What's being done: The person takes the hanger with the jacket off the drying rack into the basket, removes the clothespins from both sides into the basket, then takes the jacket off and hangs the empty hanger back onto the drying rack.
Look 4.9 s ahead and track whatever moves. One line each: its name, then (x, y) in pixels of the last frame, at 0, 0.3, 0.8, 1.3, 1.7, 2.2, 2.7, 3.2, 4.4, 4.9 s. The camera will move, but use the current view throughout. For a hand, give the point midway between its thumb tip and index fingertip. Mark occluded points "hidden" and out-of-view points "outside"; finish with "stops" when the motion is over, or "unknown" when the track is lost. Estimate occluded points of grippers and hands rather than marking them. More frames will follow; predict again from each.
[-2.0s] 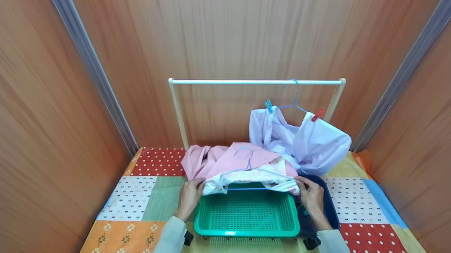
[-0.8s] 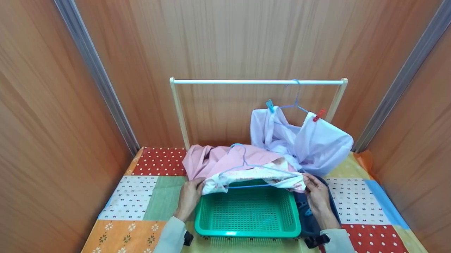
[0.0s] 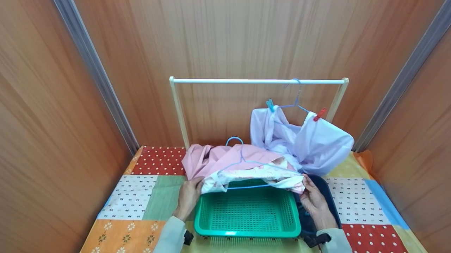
light blue wire hanger: (245, 171) (245, 170) (244, 171) (246, 172) (246, 172) (246, 172) (245, 173) (246, 173) (266, 172) (275, 168)
right hand: (300, 177) (300, 178) (298, 179) (293, 181) (302, 182) (298, 176) (286, 174) (283, 172) (310, 170) (321, 168)

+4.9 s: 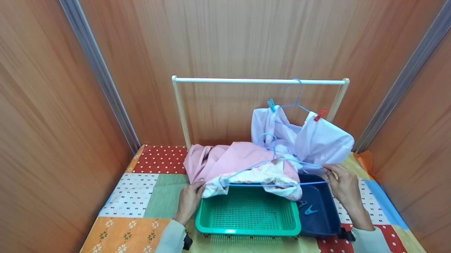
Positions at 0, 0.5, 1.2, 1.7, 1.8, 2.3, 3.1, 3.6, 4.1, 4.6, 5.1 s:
light blue wire hanger: (275, 168) (277, 161) (272, 142) (265, 130) (265, 128) (258, 114) (247, 107) (240, 108) (235, 114) (230, 113) (224, 114)
right hand: (321, 168) (323, 164) (314, 150) (306, 138) (306, 135) (297, 122) (284, 114) (276, 116) (270, 120) (263, 120) (266, 122)

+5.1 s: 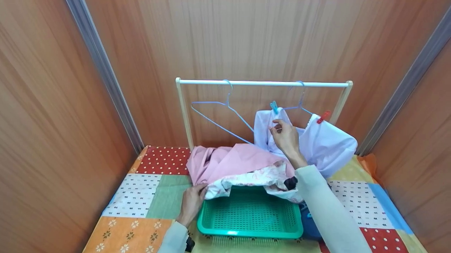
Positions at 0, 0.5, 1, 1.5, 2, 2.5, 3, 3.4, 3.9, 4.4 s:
left hand: (206, 186) (205, 186) (205, 186) (203, 184) (203, 188) (210, 190) (217, 202) (204, 182) (195, 179) (199, 182)
right hand: (268, 124) (278, 139) (293, 162) (291, 180) (290, 187) (282, 185) (270, 206) (285, 184) (292, 177) (289, 177)

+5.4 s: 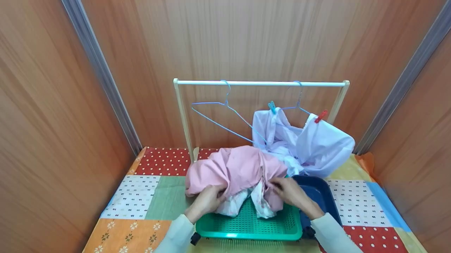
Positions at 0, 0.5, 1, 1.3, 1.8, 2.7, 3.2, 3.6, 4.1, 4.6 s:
left hand: (224, 195) (219, 192) (192, 173) (193, 175) (197, 176) (217, 175) (229, 207) (218, 179) (216, 169) (219, 170)
right hand: (267, 185) (271, 184) (281, 165) (275, 165) (274, 167) (271, 162) (264, 191) (266, 178) (268, 167) (268, 168)

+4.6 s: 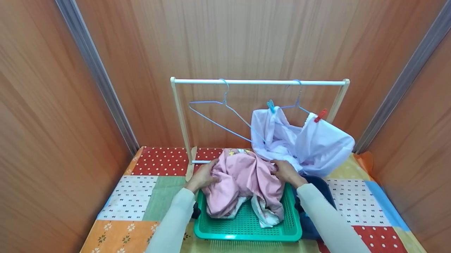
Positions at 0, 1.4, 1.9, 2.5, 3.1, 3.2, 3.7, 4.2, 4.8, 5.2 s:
pink jacket with floral lining: (245, 183) (247, 175) (244, 189) (244, 192) (243, 191) (243, 191) (243, 191) (243, 190) (243, 181) (245, 180)
left hand: (217, 170) (216, 163) (221, 178) (218, 181) (218, 183) (217, 182) (211, 185) (206, 180) (206, 169) (210, 169)
right hand: (267, 168) (272, 158) (261, 183) (263, 186) (253, 169) (254, 169) (258, 170) (259, 169) (267, 161) (272, 163)

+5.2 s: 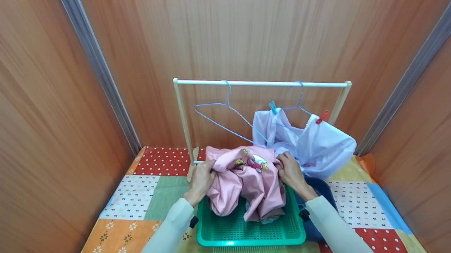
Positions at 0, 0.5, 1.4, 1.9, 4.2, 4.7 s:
pink jacket with floral lining: (246, 181) (246, 192) (245, 198) (246, 197) (245, 211) (245, 210)
left hand: (212, 170) (219, 192) (227, 204) (217, 169) unknown
right hand: (274, 164) (270, 182) (264, 200) (256, 178) (252, 228) (252, 205)

